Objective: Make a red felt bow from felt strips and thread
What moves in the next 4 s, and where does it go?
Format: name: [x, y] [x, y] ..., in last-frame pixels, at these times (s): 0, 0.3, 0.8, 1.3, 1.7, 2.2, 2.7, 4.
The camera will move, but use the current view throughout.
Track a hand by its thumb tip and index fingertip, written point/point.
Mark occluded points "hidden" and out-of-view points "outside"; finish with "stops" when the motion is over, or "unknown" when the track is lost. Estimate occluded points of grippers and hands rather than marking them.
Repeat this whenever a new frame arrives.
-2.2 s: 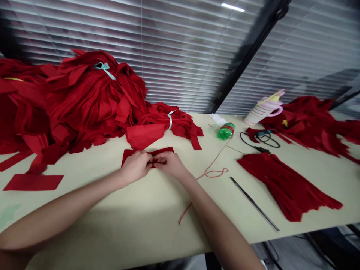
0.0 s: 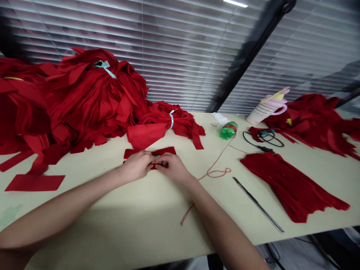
left hand: [152, 163]/[152, 166] [151, 166]/[153, 168] [154, 168]/[154, 171] [153, 167]/[153, 169] [153, 167]/[153, 169] [153, 167]/[154, 169] [151, 167]/[153, 171] [150, 171]/[153, 172]
right hand: [157, 166]/[154, 165] [158, 168]/[155, 169] [159, 167]/[156, 169] [157, 168]/[156, 168] [159, 168]/[157, 169] [160, 168]/[157, 170] [155, 170]/[155, 173] [157, 170]/[156, 173]

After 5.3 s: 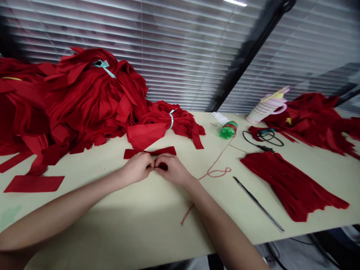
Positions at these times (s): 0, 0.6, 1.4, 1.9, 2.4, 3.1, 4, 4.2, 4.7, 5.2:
red felt strip: [154, 167] [155, 166] [154, 167] [153, 170] [157, 180] [159, 180] [154, 170] [155, 173] stops
short piece of red thread: [188, 213] [188, 213] [188, 213] [188, 213] [188, 213] [188, 213] [185, 217] [182, 215] [163, 165] [158, 171]
left hand: [150, 166]/[153, 172] [150, 166]/[152, 171] [148, 166]/[152, 164] [151, 171]/[150, 169] [153, 174]/[153, 180] [151, 176]/[147, 184] [153, 172]/[150, 175] [153, 173]/[150, 175] [157, 173]/[155, 176] [155, 172]/[153, 175]
right hand: [158, 168]/[156, 168] [157, 168]/[157, 167] [157, 170]/[156, 167] [158, 173]/[159, 172] [159, 179]/[167, 171] [158, 178]/[157, 172] [190, 220]/[187, 223] [188, 210]/[186, 217] [166, 166]/[164, 169] [161, 171]/[158, 174]

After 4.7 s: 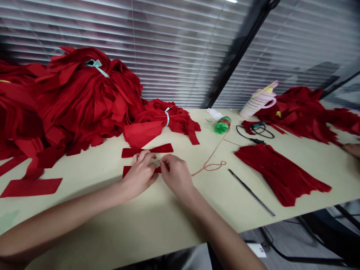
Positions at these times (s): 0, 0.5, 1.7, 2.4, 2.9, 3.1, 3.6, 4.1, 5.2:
red felt strip: [156, 170] [155, 169] [154, 163] [164, 180] [162, 177] [156, 174] [155, 161] [156, 159] [154, 170]
short piece of red thread: [160, 163] [155, 168] [161, 173] [166, 173] [163, 173] [161, 172] [157, 169] [159, 167] [159, 172]
left hand: [155, 171]/[153, 173] [153, 169]/[151, 172] [155, 161]/[152, 164] [157, 179]/[157, 179] [160, 178]/[157, 181] [156, 173]/[155, 175] [155, 163]/[155, 166] [155, 161]/[149, 167] [157, 170]/[157, 173]
right hand: [163, 163]/[161, 166] [158, 168]/[156, 171] [161, 165]/[159, 166] [166, 174]/[166, 176] [166, 174]/[165, 176] [163, 173]/[160, 176] [163, 170]/[160, 171] [163, 170]/[171, 175] [166, 175]/[165, 188]

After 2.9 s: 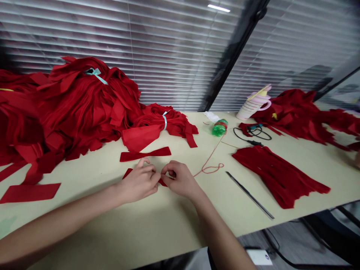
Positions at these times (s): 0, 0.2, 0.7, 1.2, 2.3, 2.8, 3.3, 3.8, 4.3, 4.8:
red felt strip: [160, 180] [154, 177] [153, 163] [154, 162] [152, 173] [155, 167] [143, 148] [155, 163] [151, 159] [153, 165]
short piece of red thread: [161, 175] [160, 174] [155, 172] [157, 170] [157, 175] [157, 174] [157, 174] [157, 173] [154, 169] [154, 169]
left hand: [158, 181]/[155, 184] [154, 176]/[153, 178] [153, 166]/[153, 169] [153, 164]/[147, 170] [155, 173]/[155, 176] [156, 169]/[155, 173] [143, 150]/[143, 157] [152, 167]/[153, 166] [150, 162]/[151, 160] [155, 167]/[152, 168]
right hand: [164, 176]/[163, 179] [161, 176]/[158, 179] [161, 173]/[158, 174] [161, 172]/[169, 177] [163, 177]/[162, 191] [161, 178]/[157, 189] [162, 172]/[167, 179] [156, 167]/[156, 177] [157, 166]/[156, 173] [162, 169]/[159, 177]

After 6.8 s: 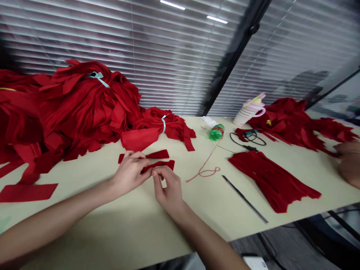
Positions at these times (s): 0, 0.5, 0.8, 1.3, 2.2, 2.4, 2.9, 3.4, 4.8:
red felt strip: [151, 167] [151, 161] [152, 165] [152, 163] [155, 180] [153, 182] [151, 171] [151, 166] [154, 163]
left hand: [151, 169]/[150, 170] [151, 162]/[152, 165] [151, 169]/[151, 171] [151, 166]/[151, 167] [151, 181]/[156, 185] [151, 183]/[145, 187] [151, 173]/[146, 175] [151, 168]/[151, 167] [156, 166]/[154, 164]
right hand: [155, 174]/[153, 177] [159, 168]/[158, 178] [156, 173]/[156, 181] [157, 169]/[160, 180] [164, 169]/[167, 176] [165, 168]/[166, 177] [154, 175]/[157, 184] [155, 173]/[156, 181] [159, 170]/[155, 176]

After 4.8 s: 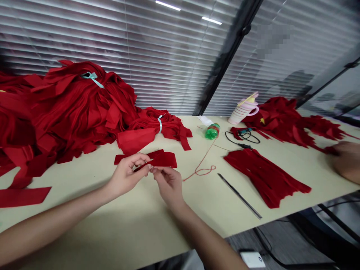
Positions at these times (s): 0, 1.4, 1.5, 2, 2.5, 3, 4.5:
red felt strip: [150, 163] [138, 188] [140, 184] [141, 165] [148, 163] [151, 169] [152, 173]
left hand: [152, 166]/[150, 164] [132, 187]/[133, 194] [134, 185]/[134, 191] [139, 166]/[141, 167] [146, 167]/[149, 164] [150, 173]/[150, 174] [153, 179]/[157, 174]
right hand: [155, 170]/[151, 176] [145, 191]/[145, 195] [147, 187]/[148, 192] [146, 188]/[146, 193] [153, 174]/[151, 171] [151, 170]/[156, 177] [151, 176]/[158, 177]

